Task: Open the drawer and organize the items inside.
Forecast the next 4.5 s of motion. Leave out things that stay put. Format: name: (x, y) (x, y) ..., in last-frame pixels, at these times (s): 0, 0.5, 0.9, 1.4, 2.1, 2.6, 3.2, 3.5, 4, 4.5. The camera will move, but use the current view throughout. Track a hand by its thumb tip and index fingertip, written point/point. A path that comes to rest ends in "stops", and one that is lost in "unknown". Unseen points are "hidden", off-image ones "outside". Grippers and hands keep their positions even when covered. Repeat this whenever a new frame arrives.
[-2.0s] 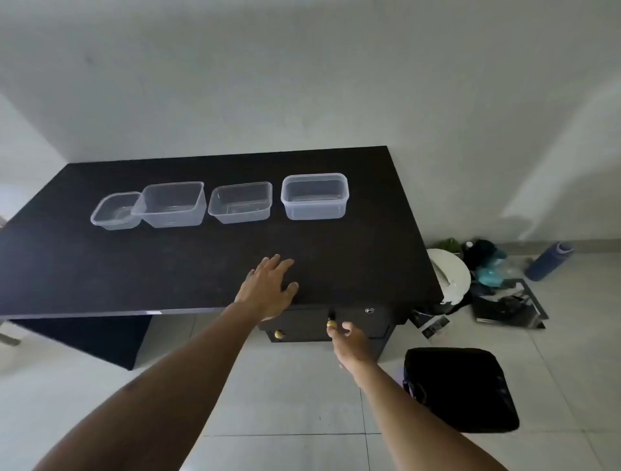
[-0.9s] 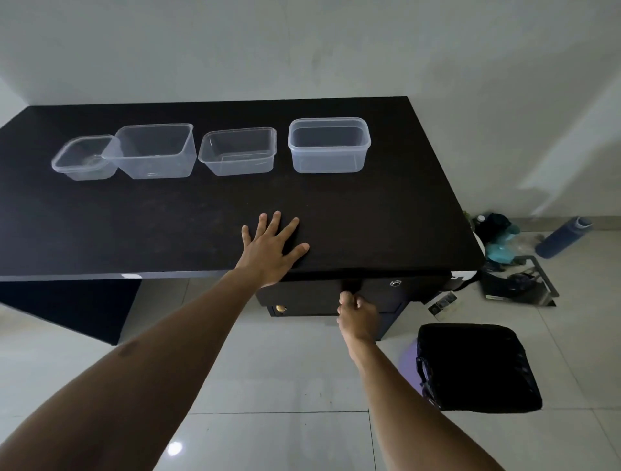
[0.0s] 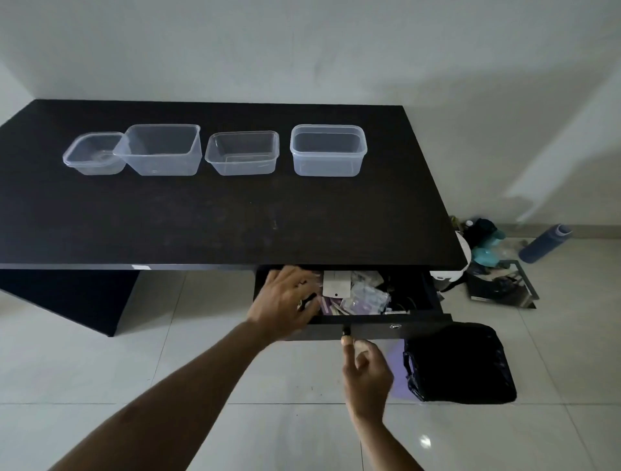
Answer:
black desk drawer: (349, 309) (346, 305) (348, 322) stops
bunch of paper and plastic wrappers: (349, 293) (349, 293) (349, 293) (349, 293) (339, 315) (348, 320) (345, 316) (335, 314) (338, 318) (327, 313)
left hand: (318, 299)/(317, 289) (314, 325)/(314, 312) (315, 360)/(317, 347) (324, 341)/(316, 337) (321, 309)/(313, 280) (330, 307)/(321, 286) (337, 331)/(327, 296) (325, 328)/(322, 312) (330, 341)/(326, 324) (305, 330)/(308, 313)
right hand: (347, 340)/(347, 352) (361, 326)/(367, 311) (365, 365)/(372, 354) (361, 329)/(363, 326) (337, 317)/(348, 288) (363, 347)/(359, 312) (362, 339)/(355, 321) (348, 336)/(339, 280) (350, 344)/(343, 307) (336, 334)/(341, 284)

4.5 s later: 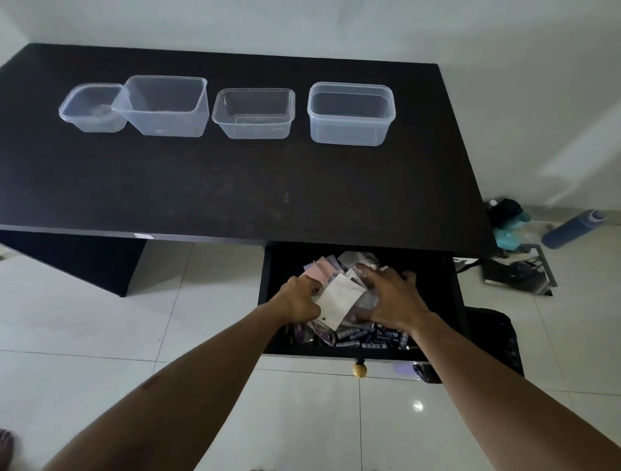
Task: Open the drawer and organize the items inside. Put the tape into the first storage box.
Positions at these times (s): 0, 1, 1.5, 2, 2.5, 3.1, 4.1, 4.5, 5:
bunch of paper and plastic wrappers: (342, 300) (343, 310) (341, 312) (353, 292) (468, 292) (588, 326) (486, 351) hidden hidden
left hand: (315, 311)/(318, 293) (327, 325)/(327, 302) (328, 326)/(327, 303) (333, 296)/(334, 284) (425, 296)/(426, 290) (542, 318)/(540, 310) (483, 336)/(467, 318) (548, 333)/(522, 321) (395, 304)/(389, 302)
right hand: (347, 318)/(356, 265) (348, 322)/(353, 270) (346, 332)/(356, 314) (360, 303)/(362, 292) (457, 298)/(456, 288) (576, 332)/(570, 317) (497, 350)/(499, 328) (536, 335)/(536, 322) (446, 294)/(441, 289)

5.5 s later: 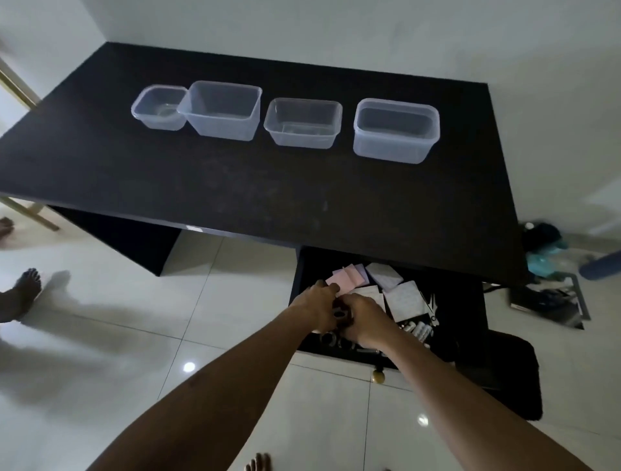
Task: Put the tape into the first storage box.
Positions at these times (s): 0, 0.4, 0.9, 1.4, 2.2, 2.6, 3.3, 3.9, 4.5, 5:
bunch of white and tan tape rolls: (330, 313) (331, 312) (332, 311) (331, 321) (321, 290) (219, 205) (140, 89) (163, 97) (161, 103) (161, 103)
bunch of tan tape rolls: (343, 315) (344, 317) (347, 320) (351, 319) (374, 297) (304, 189) (158, 79) (167, 115) (154, 113) (154, 113)
left hand: (340, 321)/(336, 290) (333, 326)/(332, 292) (327, 314)/(326, 304) (326, 321)/(326, 304) (317, 291)/(326, 279) (207, 208)/(209, 192) (122, 84)/(124, 74) (142, 91)/(145, 84) (203, 144)/(207, 140) (363, 300)/(363, 297)
right hand: (340, 326)/(333, 314) (337, 320)/(336, 299) (351, 324)/(350, 318) (359, 330)/(357, 323) (380, 310)/(378, 305) (308, 204)/(309, 196) (141, 75)/(147, 77) (147, 92)/(156, 86) (225, 157)/(222, 151) (376, 310)/(369, 304)

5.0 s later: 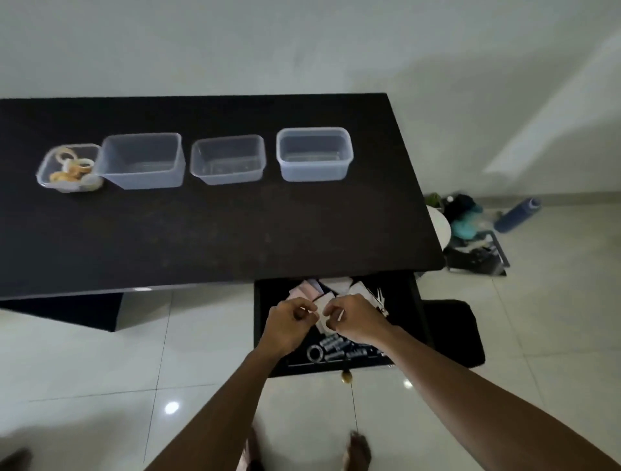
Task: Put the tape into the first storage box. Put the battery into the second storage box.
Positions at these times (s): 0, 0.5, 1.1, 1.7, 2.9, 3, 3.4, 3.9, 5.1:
single tape roll: (315, 353) (315, 353) (305, 331) (305, 327) (67, 150) (53, 146) (56, 156) hidden hidden
left hand: (317, 317)/(318, 314) (315, 347)/(312, 340) (305, 329)/(301, 321) (303, 326)/(307, 322) (30, 193)/(26, 184) (29, 184)/(30, 178) (34, 183)/(35, 179) (132, 223)/(138, 219) (340, 350)/(328, 347)
right hand: (331, 321)/(325, 318) (332, 335)/(321, 327) (380, 313)/(373, 309) (350, 320)/(344, 316) (78, 153)/(71, 147) (61, 147)/(55, 141) (52, 159)/(52, 148) (146, 192)/(143, 190) (374, 338)/(362, 325)

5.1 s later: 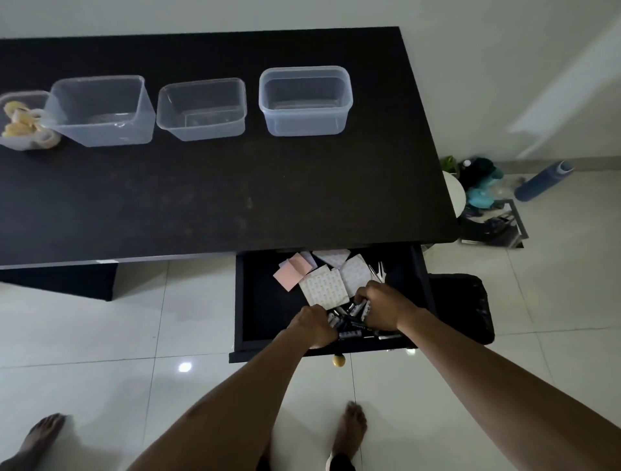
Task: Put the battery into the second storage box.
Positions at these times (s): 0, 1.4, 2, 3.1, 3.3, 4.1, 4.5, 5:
handful of batteries: (337, 320) (332, 322) (328, 324) (135, 210) (48, 152) (85, 88) (104, 126) (105, 119)
handful of batteries: (361, 311) (353, 323) (353, 324) (216, 190) (144, 136) (101, 94) (120, 124) (130, 124)
left hand: (333, 330)/(321, 325) (340, 334)/(332, 337) (340, 334)/(324, 332) (144, 205)/(143, 240) (66, 146)/(57, 177) (86, 85)/(90, 110) (101, 106)/(106, 112) (96, 102)/(102, 107)
right hand: (372, 318)/(358, 302) (349, 319)/(358, 332) (340, 329)/(364, 334) (194, 206)/(218, 224) (125, 148)/(143, 166) (87, 99)/(103, 104) (108, 123)/(112, 116) (109, 113)/(109, 112)

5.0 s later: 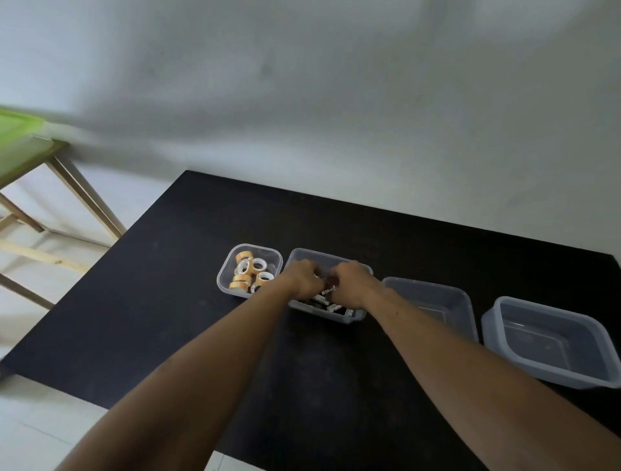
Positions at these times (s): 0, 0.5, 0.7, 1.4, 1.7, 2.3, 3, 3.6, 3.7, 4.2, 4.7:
left hand: (326, 283)/(321, 281) (382, 290)/(380, 287) (485, 385)/(490, 387) outside outside outside outside outside outside outside outside
right hand: (333, 295)/(330, 291) (398, 301)/(392, 295) (505, 391)/(503, 387) outside outside outside outside outside outside outside outside

